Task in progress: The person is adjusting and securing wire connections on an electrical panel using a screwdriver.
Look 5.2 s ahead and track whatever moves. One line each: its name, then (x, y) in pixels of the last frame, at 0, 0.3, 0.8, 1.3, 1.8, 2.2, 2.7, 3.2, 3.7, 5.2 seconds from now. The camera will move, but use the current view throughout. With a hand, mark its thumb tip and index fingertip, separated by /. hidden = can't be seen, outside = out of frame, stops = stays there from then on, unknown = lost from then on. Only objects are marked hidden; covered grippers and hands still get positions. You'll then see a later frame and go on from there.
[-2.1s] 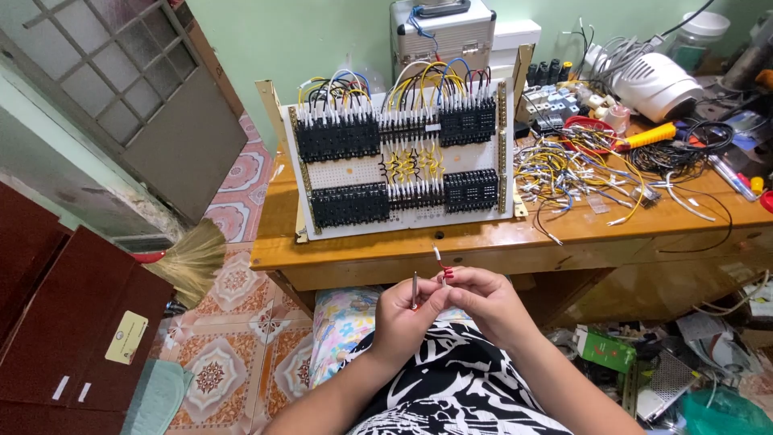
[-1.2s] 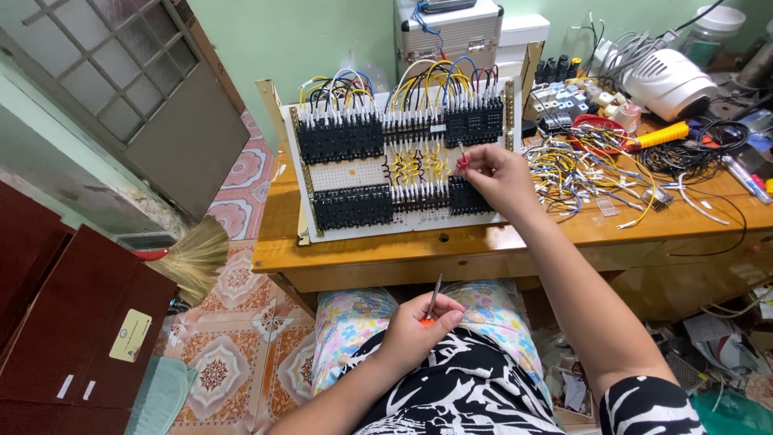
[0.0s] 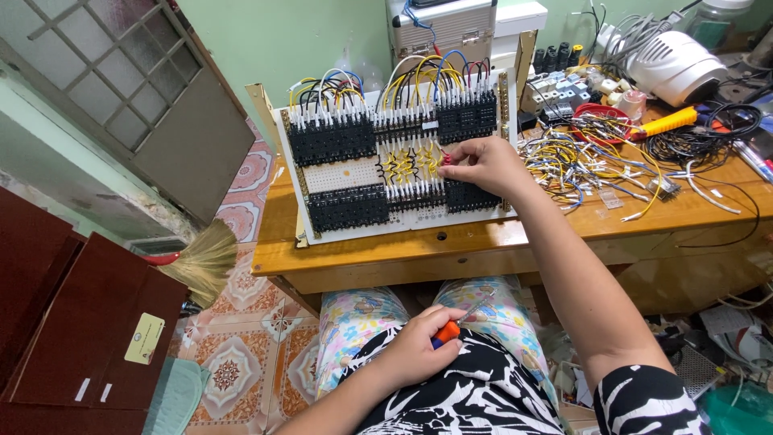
blue and orange screwdriver: (448, 331) (439, 298) (392, 204) (405, 211) (442, 200) (462, 195) (477, 205) (457, 194) hidden (428, 213)
left hand: (458, 340)/(468, 317) (437, 312)/(437, 268) (396, 231)/(385, 217) (395, 229)/(369, 211) (445, 215)/(438, 200) (468, 214)/(485, 179) (490, 224)/(502, 180) (498, 215)/(471, 166) (482, 207)/(477, 163) (424, 215)/(411, 181)
right hand: (439, 173)/(450, 170) (448, 165)/(449, 156) (451, 176)/(449, 162) (452, 171)/(450, 159) (453, 172)/(451, 161) (453, 173)/(449, 162) (449, 172)/(448, 160) (449, 173)/(446, 162) (448, 172)/(447, 159) (450, 170)/(448, 154)

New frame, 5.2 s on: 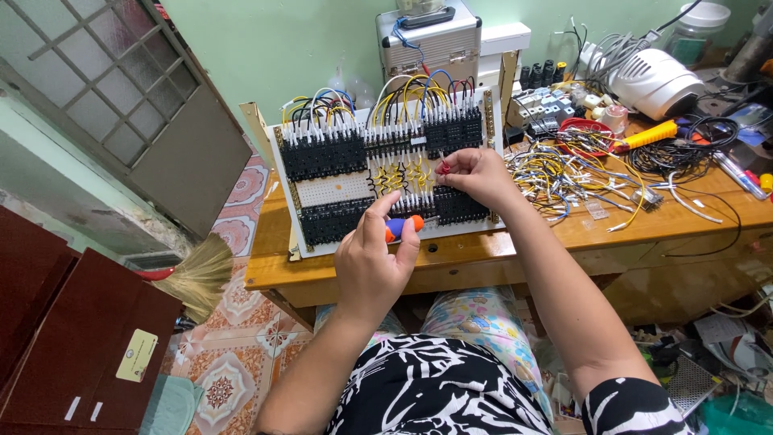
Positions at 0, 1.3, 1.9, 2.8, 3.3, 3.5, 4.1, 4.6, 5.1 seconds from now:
blue and orange screwdriver: (413, 225) (425, 206) (432, 205) (445, 203) (442, 209) (442, 201) (437, 206) (434, 211) (435, 215)
left hand: (410, 226)/(397, 194) (430, 215)/(416, 208) (451, 216)/(442, 209) (463, 228)/(472, 202) (457, 234)/(468, 222) (448, 231)/(466, 211) (445, 225)/(461, 205) (442, 226)/(461, 207) (446, 228)/(465, 212)

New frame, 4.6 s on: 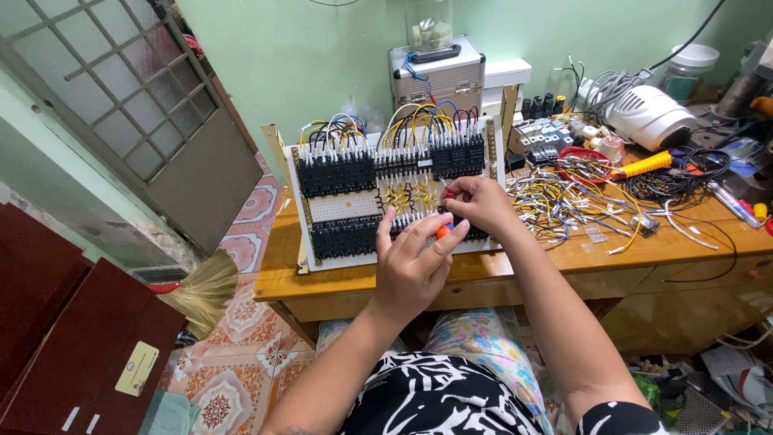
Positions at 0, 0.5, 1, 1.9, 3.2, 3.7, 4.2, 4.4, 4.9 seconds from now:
blue and orange screwdriver: (442, 230) (443, 234) (445, 223) hidden (423, 189) (430, 185) stops
left hand: (450, 245)/(468, 227) (453, 247)/(472, 232) (467, 249)/(471, 227) (457, 242)/(487, 222) (421, 207)/(427, 191) (430, 204)/(438, 190) (451, 198)/(465, 185) (455, 195)/(456, 195) (447, 194)/(462, 155)
right hand: (443, 206)/(444, 199) (443, 206)/(445, 198) (444, 206)/(444, 199) (445, 207)/(444, 197) (448, 194)/(448, 193) (441, 193)/(439, 194) (450, 193)/(446, 194) (447, 193)/(445, 197) (450, 185)/(449, 181)

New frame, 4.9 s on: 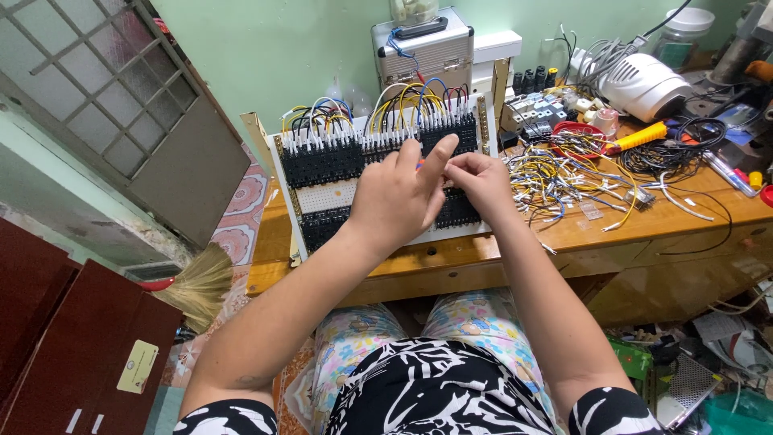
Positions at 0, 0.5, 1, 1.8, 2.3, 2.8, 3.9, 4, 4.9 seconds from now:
blue and orange screwdriver: (419, 166) hidden hidden hidden hidden (427, 192) (405, 232) (409, 227) (434, 213)
left hand: (440, 178)/(453, 136) (433, 182)/(457, 127) (436, 182)/(460, 133) (435, 176)/(449, 129) (439, 175)/(448, 144) (439, 202)/(430, 178) (387, 250)/(382, 237) (398, 242)/(391, 230) (444, 230)/(439, 215)
right hand: (443, 167)/(441, 162) (438, 167)/(436, 167) (441, 173)/(438, 178) (434, 172)/(431, 168) (436, 176)/(432, 178) (434, 175)/(432, 177) (435, 191)/(435, 173) (442, 199)/(435, 175) (436, 189)/(433, 175)

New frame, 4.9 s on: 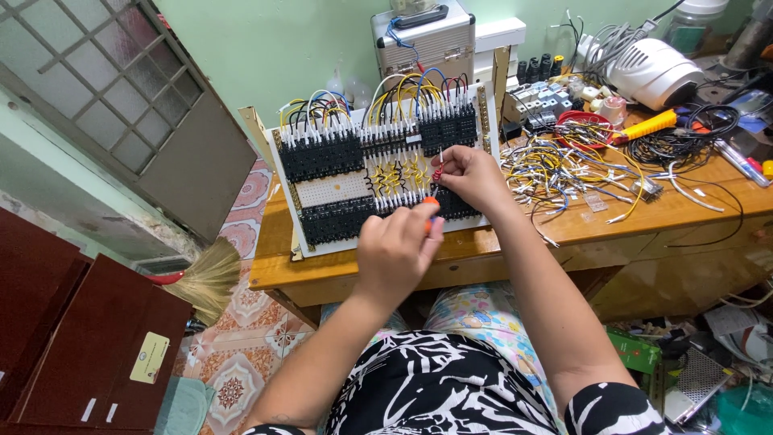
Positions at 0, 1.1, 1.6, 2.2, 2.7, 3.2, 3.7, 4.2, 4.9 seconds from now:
blue and orange screwdriver: (430, 205) (434, 208) (408, 218) (418, 210) (421, 209) (441, 212) (430, 216) (431, 220) (426, 240)
left hand: (441, 222)/(435, 207) (438, 220)/(434, 182) (409, 228)/(396, 192) (421, 221)/(414, 193) (423, 221)/(420, 194) (453, 225)/(465, 195) (441, 241)/(446, 200) (459, 248)/(442, 221) (447, 261)/(420, 254)

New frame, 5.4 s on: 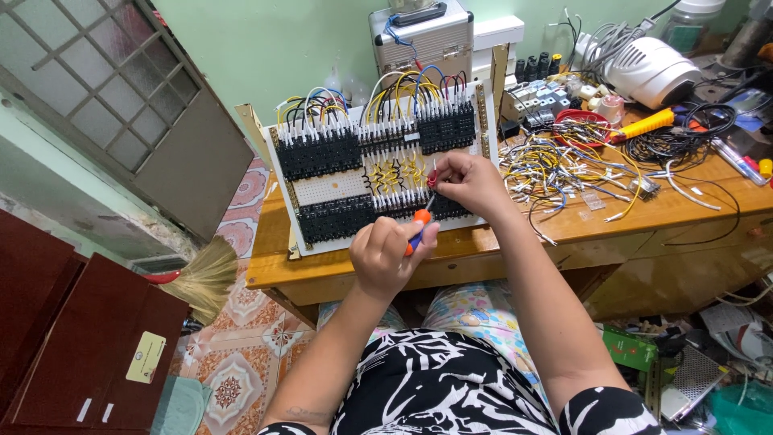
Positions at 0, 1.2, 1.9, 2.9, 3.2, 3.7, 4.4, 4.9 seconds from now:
left hand: (436, 230)/(419, 230) (437, 243)/(429, 226) (443, 245)/(440, 233) (447, 241)/(452, 222) (438, 242)/(450, 227) (439, 242)/(453, 234) (429, 242)/(445, 228) (432, 241)/(451, 226)

